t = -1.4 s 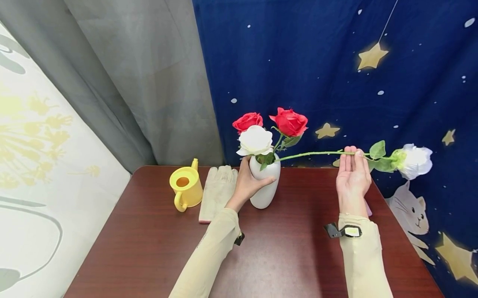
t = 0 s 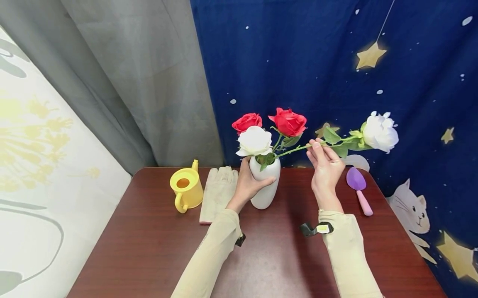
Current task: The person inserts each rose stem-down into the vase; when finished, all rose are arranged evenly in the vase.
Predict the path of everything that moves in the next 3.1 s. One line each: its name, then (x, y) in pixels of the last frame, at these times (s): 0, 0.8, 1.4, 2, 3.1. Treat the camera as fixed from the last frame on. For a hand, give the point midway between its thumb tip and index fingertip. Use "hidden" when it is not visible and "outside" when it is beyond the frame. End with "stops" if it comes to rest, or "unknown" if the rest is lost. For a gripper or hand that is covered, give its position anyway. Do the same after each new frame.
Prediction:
white rose with green stem: (379, 132) (362, 135) (352, 130) (330, 125) (312, 126)
right hand: (312, 141) (300, 145) (293, 147) (282, 153) (278, 152)

